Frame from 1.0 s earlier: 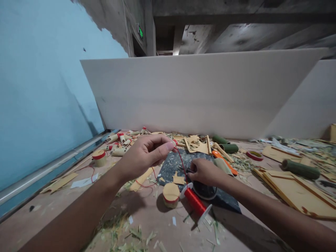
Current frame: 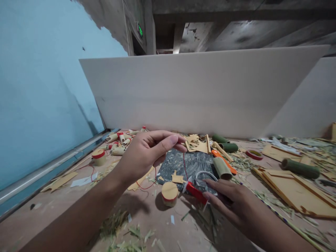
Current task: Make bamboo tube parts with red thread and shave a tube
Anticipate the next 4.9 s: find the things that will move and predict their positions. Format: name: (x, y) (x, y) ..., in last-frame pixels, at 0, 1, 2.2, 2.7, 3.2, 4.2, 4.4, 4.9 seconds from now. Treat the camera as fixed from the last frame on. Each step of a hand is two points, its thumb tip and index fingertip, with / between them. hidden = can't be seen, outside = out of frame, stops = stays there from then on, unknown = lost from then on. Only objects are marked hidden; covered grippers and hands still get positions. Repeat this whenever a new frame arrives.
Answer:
length of red thread: (184, 165) hidden (200, 249) (198, 237) (198, 237) (197, 235) stops
left hand: (180, 136)/(187, 143) (211, 225)/(215, 226) (207, 181)/(203, 197) (193, 185)/(199, 192) (195, 190)/(200, 193) (186, 188)/(193, 191) stops
right hand: (207, 192)/(199, 185) (198, 190)/(193, 186) (207, 187)/(199, 171) (207, 185)/(200, 169) (206, 187)/(198, 170) (207, 185)/(199, 168) stops

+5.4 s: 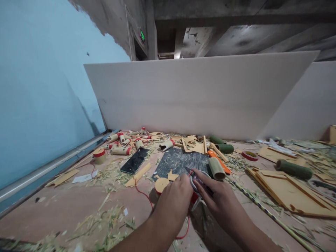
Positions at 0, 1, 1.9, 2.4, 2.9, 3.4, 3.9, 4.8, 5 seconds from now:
red thread spool: (195, 199) (195, 199) (195, 199) (195, 199) (195, 199) (195, 199) (191, 180) (260, 160) (260, 157)
purple thread snips: (202, 183) (231, 173) hidden hidden hidden hidden hidden (251, 205) (251, 205)
length of red thread: (187, 228) (186, 227) (182, 232) (182, 233) (182, 232) (181, 230) (180, 228) (182, 219) (183, 220)
left hand: (181, 186)/(188, 188) (189, 191)/(194, 194) (198, 176)/(204, 179) (196, 174)/(203, 177) (194, 173)/(200, 173) (190, 168)/(196, 165) (188, 167)/(196, 165) (191, 169)/(198, 168) (191, 167)/(198, 165)
right hand: (196, 181)/(189, 171) (220, 169)/(218, 165) (193, 183)/(194, 189) (193, 184)/(192, 184) (192, 178)/(193, 184) (197, 181)/(197, 186) (196, 190)/(200, 194) (256, 153)/(259, 153) (248, 148)/(255, 151)

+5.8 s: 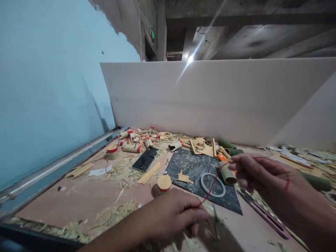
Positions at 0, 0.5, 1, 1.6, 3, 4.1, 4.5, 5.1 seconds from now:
length of red thread: (212, 187) (203, 164) (227, 201) (216, 137) (184, 169) (186, 172) (187, 178) (186, 174)
left hand: (208, 216)/(209, 228) (167, 167)/(161, 180) (173, 169)/(175, 171) (212, 176)/(212, 191) (183, 171)/(180, 176) (182, 173)/(186, 178) (183, 176)/(186, 179) (183, 174)/(186, 169)

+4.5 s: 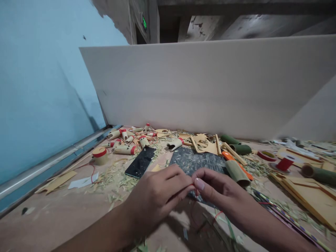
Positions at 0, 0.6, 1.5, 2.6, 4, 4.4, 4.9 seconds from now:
length of red thread: (196, 190) (195, 185) (196, 185) (205, 184) (255, 201) stops
left hand: (190, 189)/(193, 190) (190, 185)/(194, 178) (190, 184)/(192, 185) (190, 186)/(191, 187) (179, 201)/(187, 183) stops
right hand: (192, 178)/(192, 191) (195, 175)/(201, 196) (193, 180)/(194, 193) (193, 181)/(195, 193) (199, 194)/(198, 200) stops

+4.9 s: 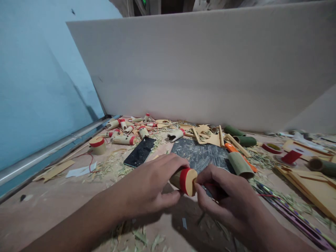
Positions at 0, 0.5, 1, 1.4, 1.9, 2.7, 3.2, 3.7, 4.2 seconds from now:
short bamboo tube with red-banded cap: (184, 181) (183, 178) (181, 177) (178, 166) (179, 167) (179, 168) (180, 168) stops
length of red thread: (265, 196) (198, 179) (201, 180) (195, 166) (194, 163) (196, 169) stops
left hand: (179, 194)/(190, 175) (177, 189)/(188, 172) (179, 190)/(188, 172) (180, 178)/(184, 158) (180, 181)/(187, 161) (181, 181)/(187, 158) (182, 182)/(187, 159) (182, 183)/(188, 161) (182, 182)/(190, 162)
right hand: (201, 187)/(201, 194) (204, 185)/(199, 186) (198, 186)/(195, 185) (196, 170)/(194, 161) (203, 167)/(196, 170) (207, 168)/(196, 170) (205, 165)/(198, 165) (201, 170)/(196, 175) (200, 171)/(194, 175)

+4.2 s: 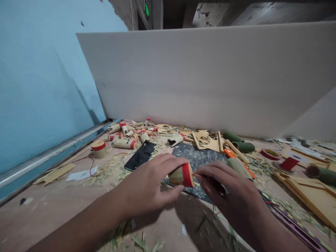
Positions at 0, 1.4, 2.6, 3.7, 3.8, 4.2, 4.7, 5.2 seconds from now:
short bamboo tube with red-banded cap: (182, 176) (191, 189) (193, 181) (155, 131) (153, 130) (164, 144) (180, 177) (179, 182)
length of red thread: (195, 174) (262, 203) (262, 203) (192, 142) (190, 140) (228, 136) (222, 156) (220, 166)
left hand: (182, 187)/(191, 167) (193, 207)/(196, 165) (194, 201)/(192, 152) (151, 130)/(151, 137) (149, 129)/(148, 135) (163, 141)/(159, 146) (182, 167)/(174, 173) (184, 173)/(170, 176)
right hand: (200, 176)/(194, 181) (192, 201)/(198, 151) (192, 189)/(188, 175) (217, 143)/(203, 162) (221, 141)/(209, 151) (255, 145)/(252, 127) (256, 127)/(236, 137) (254, 126)/(248, 139)

